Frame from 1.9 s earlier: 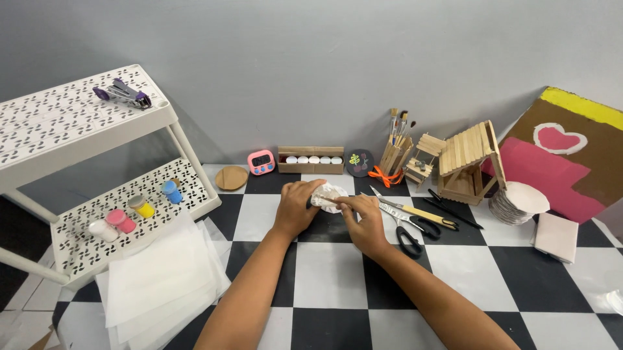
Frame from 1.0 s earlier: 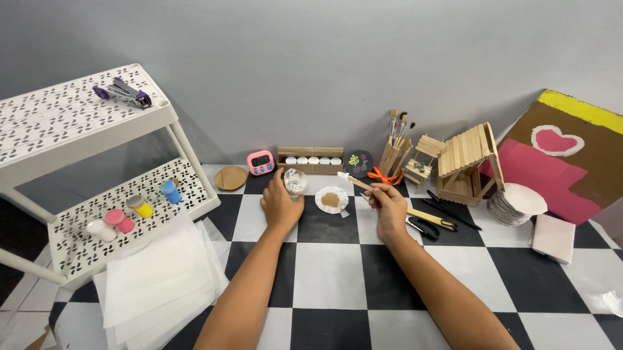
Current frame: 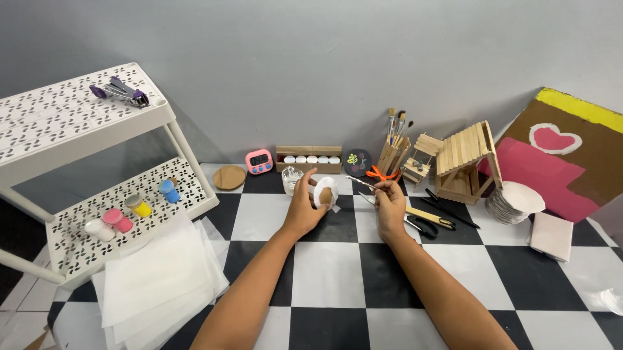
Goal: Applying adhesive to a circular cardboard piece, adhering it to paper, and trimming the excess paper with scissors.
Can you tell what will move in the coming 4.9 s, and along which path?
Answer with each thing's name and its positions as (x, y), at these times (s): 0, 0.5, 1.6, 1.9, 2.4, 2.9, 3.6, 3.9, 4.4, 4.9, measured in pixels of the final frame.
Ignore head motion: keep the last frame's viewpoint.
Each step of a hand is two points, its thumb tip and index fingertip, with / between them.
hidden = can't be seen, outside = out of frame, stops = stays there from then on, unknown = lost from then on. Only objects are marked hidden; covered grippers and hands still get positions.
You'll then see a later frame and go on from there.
wooden glue stick: (363, 183) (359, 181) (342, 191) (342, 189) (339, 191) (339, 186) (340, 191) (340, 190) (343, 190) (345, 189)
cardboard disc covered in white paper: (325, 194) (319, 181) (311, 182) (309, 182) (310, 182) (307, 181) (308, 180) (310, 181) (309, 181) (294, 175)
left hand: (325, 207)/(314, 171) (325, 191)/(308, 173) (318, 188)/(307, 182) (315, 186)/(304, 181) (318, 187)/(307, 181) (310, 188)/(298, 179) (314, 187)/(300, 175) (319, 189)/(305, 175) (314, 188)/(300, 174) (301, 182)/(287, 173)
right hand: (377, 192)/(375, 187) (375, 189)/(374, 186) (356, 202)/(352, 199) (357, 201)/(354, 198) (351, 203)/(348, 200) (356, 199)/(352, 196) (353, 201)/(349, 199) (353, 200)/(349, 198) (357, 200)/(353, 198) (358, 199)/(354, 197)

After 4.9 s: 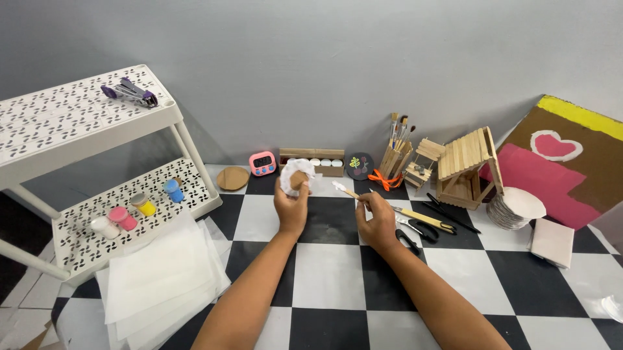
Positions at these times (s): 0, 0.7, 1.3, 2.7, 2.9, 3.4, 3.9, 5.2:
small clear cup of white glue: (290, 179) (290, 179) (341, 203) (355, 183) stops
wooden glue stick: (349, 192) (352, 187) (348, 201) (369, 185) stops
cardboard disc covered in white paper: (298, 178) (286, 175) (311, 180) (327, 190) (329, 193) (332, 195) (330, 195) (336, 198)
left hand: (305, 185)/(291, 176) (294, 177)/(272, 171) (318, 186)/(302, 173) (332, 199)/(323, 180) (335, 201)/(327, 182) (336, 205)/(329, 185) (338, 206)/(326, 185) (320, 201)/(320, 178)
right hand: (361, 203)/(357, 201) (364, 196)/(360, 193) (355, 204)/(353, 204) (345, 208)/(343, 205) (343, 208)/(342, 207) (342, 207)/(344, 210) (339, 209)/(342, 210) (349, 204)/(355, 195)

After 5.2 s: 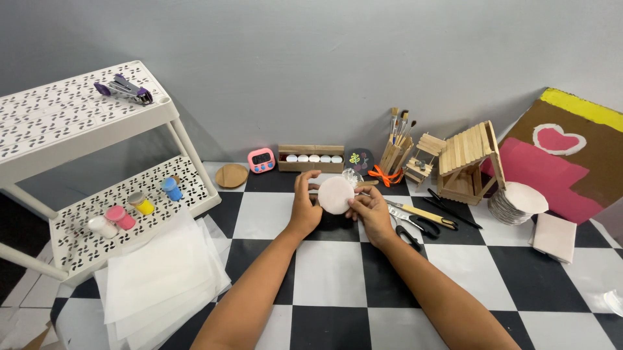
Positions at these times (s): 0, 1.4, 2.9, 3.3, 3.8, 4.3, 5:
cardboard disc covered in white paper: (336, 194) (328, 183) (342, 188) (354, 181) (482, 163) (528, 200) (519, 196)
left hand: (320, 198)/(319, 174) (317, 189)/(313, 171) (326, 197)/(323, 183) (338, 192)/(335, 174) (448, 196)/(453, 162) (511, 230)/(510, 199) (503, 224)/(497, 195)
right hand: (349, 200)/(355, 191) (348, 202)/(347, 181) (358, 194)/(360, 178) (371, 187)/(373, 167) (508, 164)/(511, 149) (545, 205)/(548, 197) (538, 204)/(542, 196)

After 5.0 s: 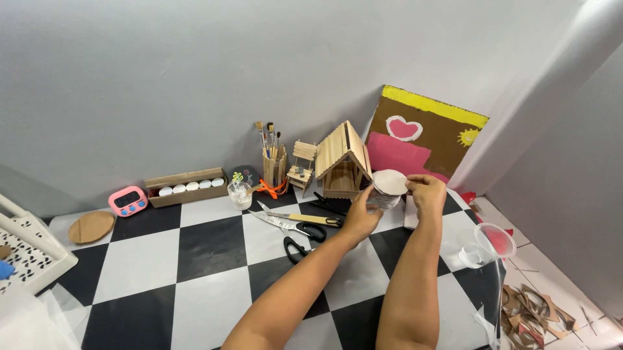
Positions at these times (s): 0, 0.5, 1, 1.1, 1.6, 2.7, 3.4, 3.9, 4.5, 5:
plain brown cardboard disc: (92, 227) (92, 227) (92, 227) (92, 227) (92, 227) (105, 232) (204, 222) (203, 220) (200, 222) (205, 232)
left hand: (379, 212)/(372, 185) (378, 211)/(370, 185) (349, 216)/(355, 195) (310, 213)/(320, 196) (114, 230)/(98, 210) (121, 242)/(95, 229) (189, 227)/(187, 224) (182, 232)/(189, 220) (184, 227)/(184, 225) (178, 232)/(186, 223)
right hand: (408, 185)/(410, 177) (409, 179)/(409, 176) (416, 153)/(410, 148) (372, 148)/(365, 142) (166, 237)/(156, 229) (128, 240)/(126, 236) (225, 221)/(221, 215) (222, 219)/(221, 211) (222, 225)/(216, 220) (230, 227)/(219, 230)

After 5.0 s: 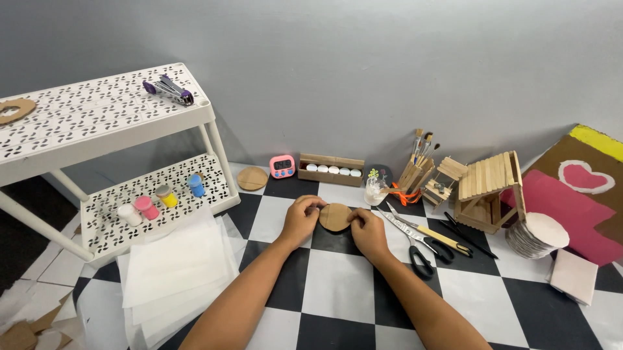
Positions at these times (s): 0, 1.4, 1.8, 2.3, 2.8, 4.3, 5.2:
plain brown cardboard disc: (336, 217) (323, 223) (323, 223) (323, 223) (323, 223) (305, 211) (337, 238)
thin white paper sheet: (177, 266) (177, 266) (177, 266) (175, 271) (235, 231) (343, 233) (357, 230)
left hand: (316, 209)/(325, 204) (179, 265)/(180, 243) (175, 262)/(177, 243) (148, 258)/(156, 255) (161, 257)/(171, 234) (306, 217)/(302, 202) (329, 240)/(331, 227)
right hand: (357, 220)/(348, 219) (205, 239)/(208, 230) (206, 236)/(209, 230) (198, 226)/(197, 226) (261, 198)/(255, 189) (372, 236)/(374, 213) (372, 238)/(374, 213)

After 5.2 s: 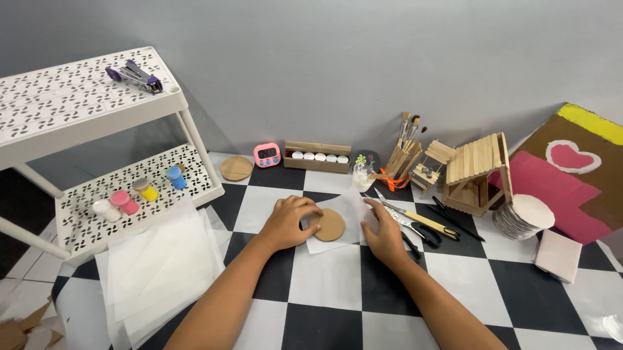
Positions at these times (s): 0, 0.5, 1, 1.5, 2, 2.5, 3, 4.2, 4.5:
thin white paper sheet: (349, 216) (349, 211) (350, 208) (348, 210) (336, 210) (333, 214) (335, 216) (339, 216) (342, 221)
left hand: (320, 226)/(321, 214) (319, 222)/(320, 210) (316, 219)/(322, 210) (322, 227)/(322, 209) (322, 228)/(324, 203) (321, 229)/(327, 215) (321, 227)/(330, 213) (346, 232)/(343, 210) (345, 229)/(342, 208)
right hand: (364, 223)/(365, 198) (367, 224)/(366, 195) (370, 216)/(369, 196) (364, 224)/(361, 201) (355, 233)/(345, 216) (345, 239)/(338, 228) (350, 234)/(344, 228) (361, 238)/(347, 238) (410, 211)/(404, 207)

